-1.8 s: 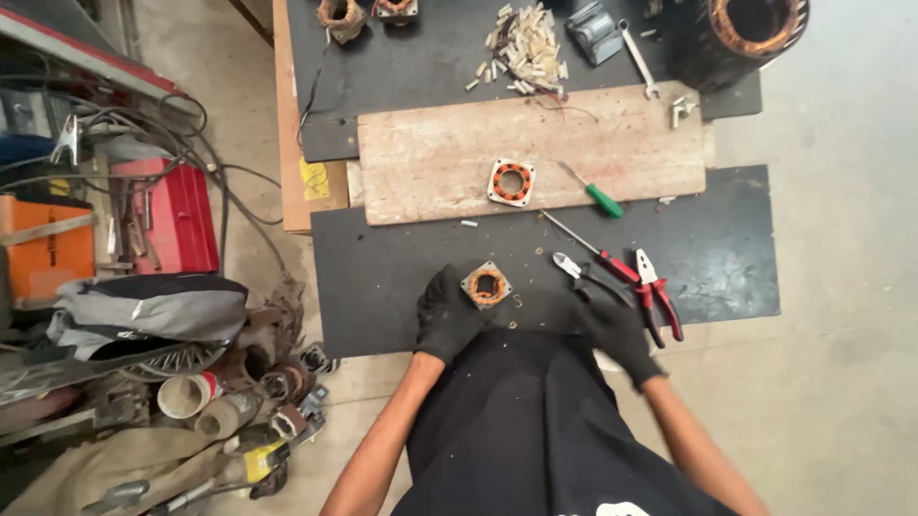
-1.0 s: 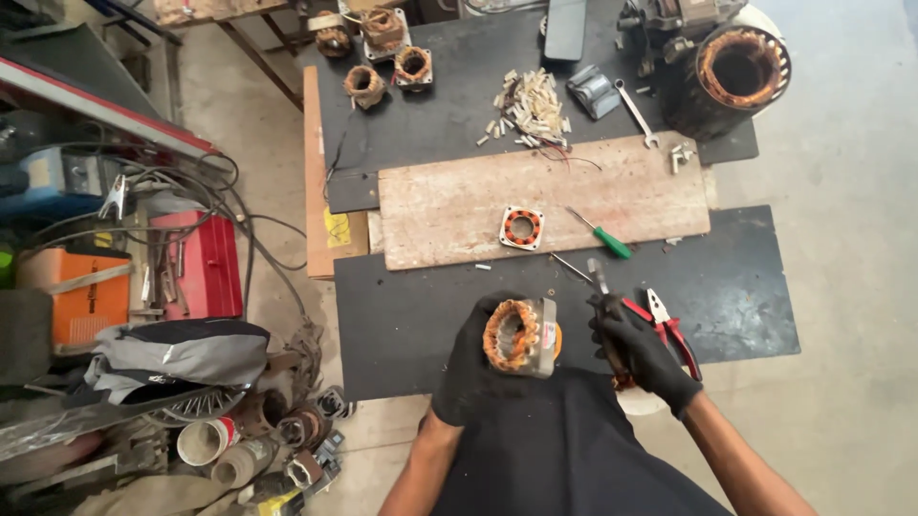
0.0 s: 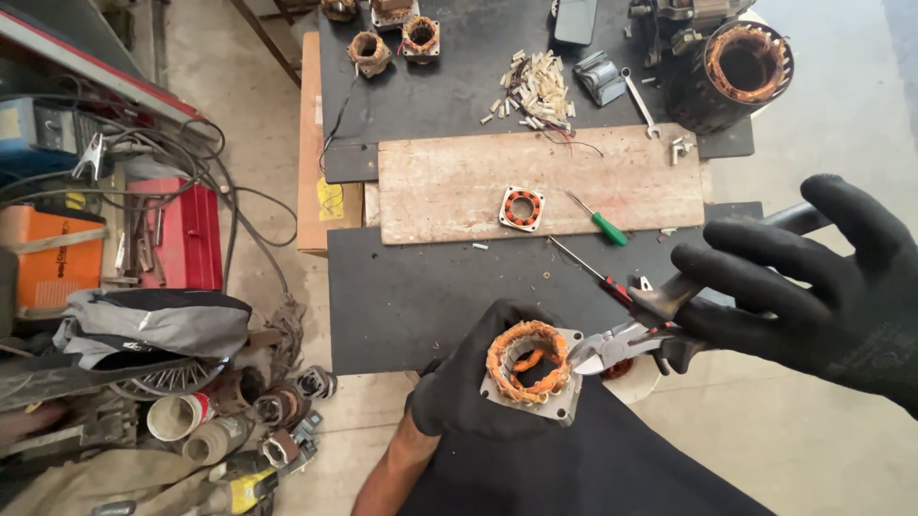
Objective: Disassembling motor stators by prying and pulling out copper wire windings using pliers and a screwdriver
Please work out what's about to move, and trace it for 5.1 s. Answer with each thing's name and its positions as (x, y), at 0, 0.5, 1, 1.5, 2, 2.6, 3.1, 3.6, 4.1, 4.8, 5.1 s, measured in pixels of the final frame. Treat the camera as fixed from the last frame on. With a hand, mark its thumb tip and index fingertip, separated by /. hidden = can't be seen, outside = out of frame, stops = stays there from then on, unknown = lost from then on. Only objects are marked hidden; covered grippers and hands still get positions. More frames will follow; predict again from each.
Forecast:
small steel stator with copper windings: (532, 368) (528, 368) (532, 351) (471, 331) (448, 322) (479, 305) (484, 314) (473, 315) (476, 321) stops
black-handled diagonal cutting pliers: (667, 318) (656, 329) (651, 321) (634, 238) (562, 305) (571, 297) stops
long red-handled screwdriver: (595, 275) (595, 275) (595, 275) (595, 275) (595, 275) (607, 261) (569, 296) (537, 333) (529, 320) stops
left hand: (549, 414)/(547, 326) (543, 418)/(544, 331) (547, 400)/(548, 319) (496, 365)/(463, 305) (448, 311)/(430, 307) (479, 305)/(479, 291) (484, 305)/(477, 294) (489, 331)/(462, 292) (498, 336)/(454, 298) stops
right hand: (689, 294)/(672, 297) (671, 324)/(680, 259) (709, 230)/(701, 245) (626, 277)/(650, 236) (568, 330)/(581, 293) (602, 292)/(614, 267) (572, 319)/(577, 301) (544, 346)/(535, 338) (534, 332)/(526, 328) (526, 341)/(522, 330) (526, 343)/(520, 328)

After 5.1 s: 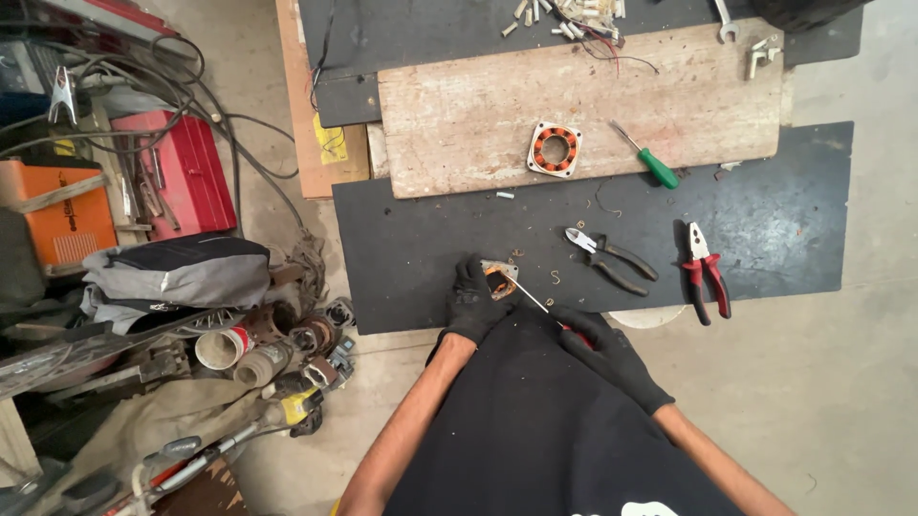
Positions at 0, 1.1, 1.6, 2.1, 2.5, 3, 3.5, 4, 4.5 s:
small steel stator with copper windings: (501, 280) (500, 279) (501, 279) (500, 277) (500, 277) (514, 277) (510, 274) (503, 277) (545, 315)
long red-handled screwdriver: (552, 314) (548, 312) (547, 311) (543, 311) (536, 306) (568, 298) (569, 277) (541, 287) (619, 215)
left hand: (524, 298)/(476, 258) (524, 299)/(476, 258) (523, 296)/(474, 257) (524, 295)/(475, 259) (523, 296)/(474, 264) (530, 297)/(488, 261) (529, 293)/(491, 267) (527, 284)/(484, 259) (567, 343)/(529, 279)
right hand: (556, 331)/(549, 310) (551, 330)/(545, 307) (553, 330)/(547, 307) (552, 332)/(545, 306) (528, 321)/(532, 307) (572, 298)/(581, 302) (570, 276)/(582, 278) (546, 306)/(542, 286) (617, 239)/(603, 230)

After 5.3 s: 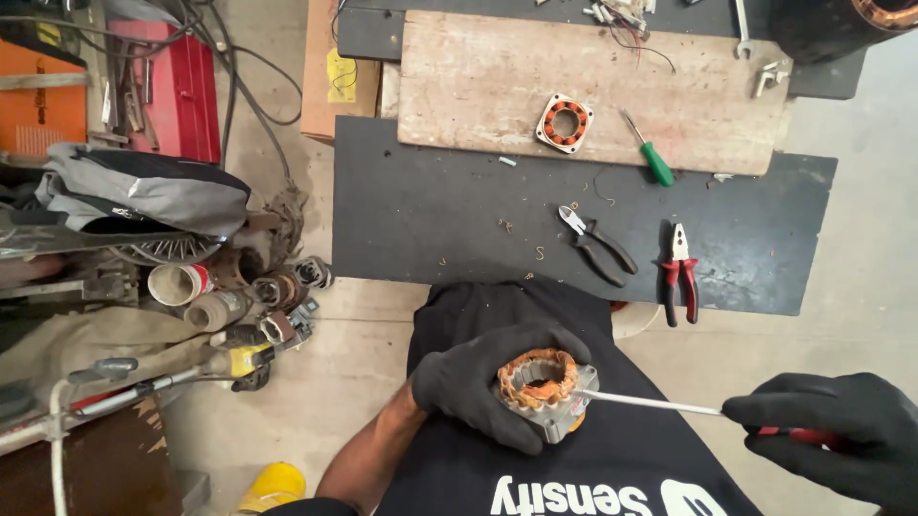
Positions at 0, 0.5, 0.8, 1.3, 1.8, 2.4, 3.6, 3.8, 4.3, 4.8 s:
small steel stator with copper windings: (546, 391) (534, 391) (532, 389) (525, 368) (543, 409) (597, 393) (554, 290) (574, 282) (650, 287) (622, 237)
long red-handled screwdriver: (710, 411) (698, 415) (675, 394) (644, 363) (676, 447) (711, 428) (602, 220) (657, 155) stops
left hand: (534, 454)/(580, 359) (529, 445)/(570, 359) (524, 440)/(568, 361) (527, 418)/(558, 341) (535, 457)/(582, 394) (605, 446)/(633, 375) (589, 331)/(545, 239) (597, 299)/(579, 232) (641, 304)/(615, 224) (663, 258)/(597, 184)
right hand: (756, 443)/(726, 403) (749, 444)/(711, 407) (721, 418)/(685, 388) (675, 392)/(655, 357) (703, 480)/(682, 445) (738, 455)/(700, 420) (616, 229)/(609, 220) (615, 306)/(606, 275) (679, 298)/(685, 286) (744, 285)/(758, 322)

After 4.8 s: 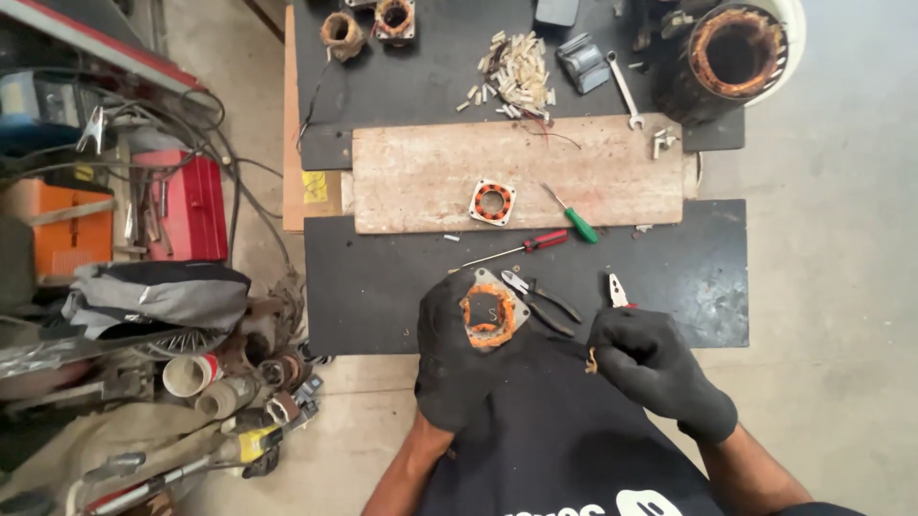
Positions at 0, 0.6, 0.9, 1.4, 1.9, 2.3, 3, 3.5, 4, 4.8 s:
small steel stator with copper windings: (492, 311) (488, 315) (509, 317) (536, 307) (528, 326) (532, 327) (538, 325) (558, 320) (551, 323) (538, 336)
left hand: (531, 324)/(464, 273) (511, 304)/(464, 251) (515, 309)/(484, 256) (522, 347)/(509, 302) (507, 311)/(502, 312) (505, 313)/(503, 312) (504, 309)/(505, 308) (531, 313)/(527, 302) (527, 297)/(527, 305) (525, 301)/(519, 305)
right hand: (588, 341)/(603, 371) (522, 319)/(509, 278) (485, 380)/(508, 268) (491, 344)/(552, 268) (495, 348)/(521, 282) (492, 359)/(523, 276) (501, 341)/(538, 288) (516, 335)/(566, 274) (512, 334)/(558, 277) (506, 378)/(517, 295)

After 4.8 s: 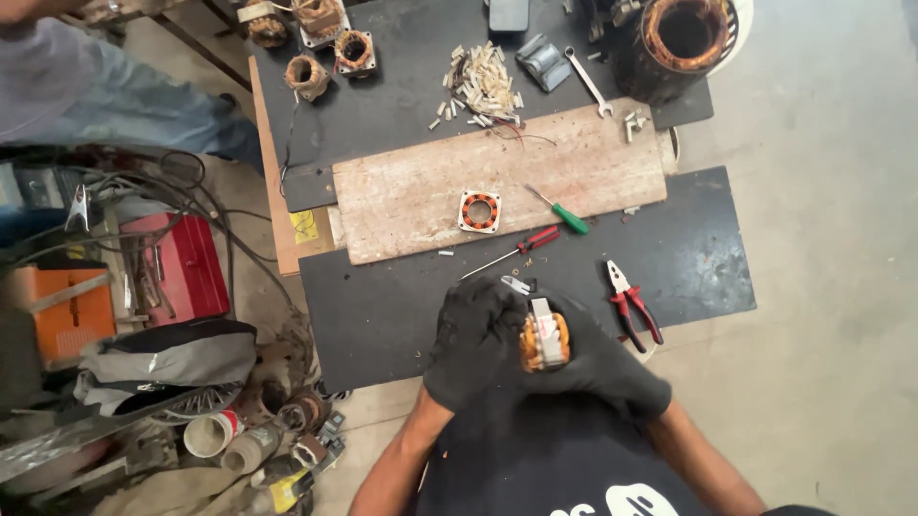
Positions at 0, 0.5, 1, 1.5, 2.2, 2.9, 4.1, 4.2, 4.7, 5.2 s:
small steel stator with copper windings: (544, 337) (574, 335) (571, 312) (572, 312) (552, 307) (558, 327) (480, 418) (487, 422) (506, 424) (510, 425)
long red-handled screwdriver: (512, 252) (512, 252) (512, 252) (512, 252) (512, 252) (512, 252) (519, 262) (548, 282) (709, 431) (688, 420)
left hand: (526, 305)/(520, 309) (520, 343)/(530, 344) (549, 349)/(556, 326) (541, 337)/(534, 325) (523, 336)/(521, 324) (536, 406)/(481, 299) (486, 461)/(500, 370) (493, 460)/(512, 381) (499, 460)/(539, 388) (503, 460)/(539, 389)
right hand: (520, 384)/(516, 300) (573, 356)/(561, 300) (546, 369)/(548, 288) (535, 361)/(581, 261) (518, 344)/(559, 285) (528, 349)/(535, 304) (552, 276)/(535, 260) (588, 290)/(568, 273) (765, 435)/(717, 400) (736, 420)/(695, 401)

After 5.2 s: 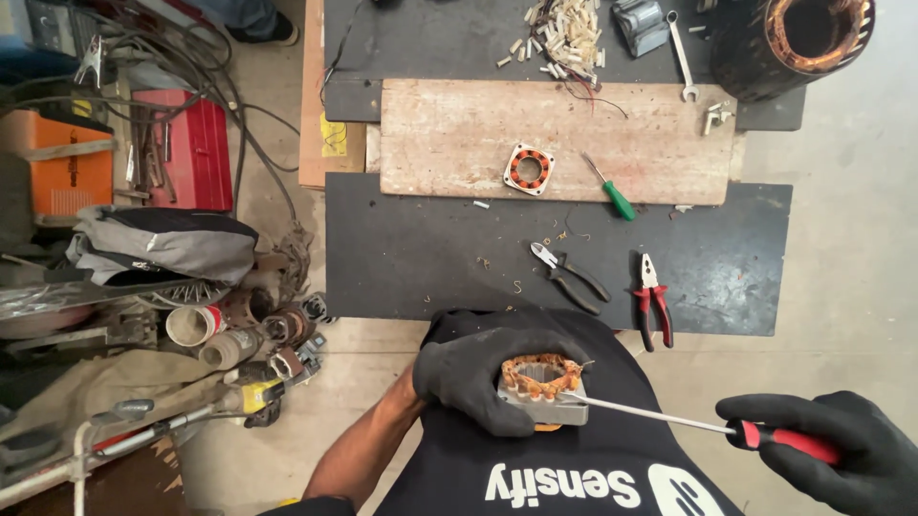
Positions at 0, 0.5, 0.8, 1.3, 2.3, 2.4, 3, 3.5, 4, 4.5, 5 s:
small steel stator with copper windings: (542, 391) (543, 393) (541, 385) (523, 358) (507, 301) (510, 310) (500, 266) (498, 254) (527, 245) (543, 266) (550, 273)
long red-handled screwdriver: (711, 427) (695, 417) (668, 383) (634, 369) (607, 318) (605, 320) (605, 306) (576, 293) (580, 296) (627, 278) (603, 263)
left hand: (528, 424)/(581, 363) (532, 422)/(581, 365) (529, 412)/(577, 362) (509, 374)/(558, 345) (484, 298)/(533, 291) (483, 316)/(551, 318) (519, 290)/(503, 233) (510, 270)/(506, 223) (553, 271)/(530, 197) (564, 300)/(547, 224) (562, 314)/(535, 223)
right hand: (761, 439)/(720, 410) (744, 430)/(705, 400) (702, 386)/(671, 369) (669, 390)/(645, 361) (627, 342)/(612, 309) (626, 341)/(602, 314) (625, 316)/(595, 298) (581, 303)/(609, 327) (590, 312)/(614, 343) (630, 293)/(603, 292) (573, 299)/(587, 294)

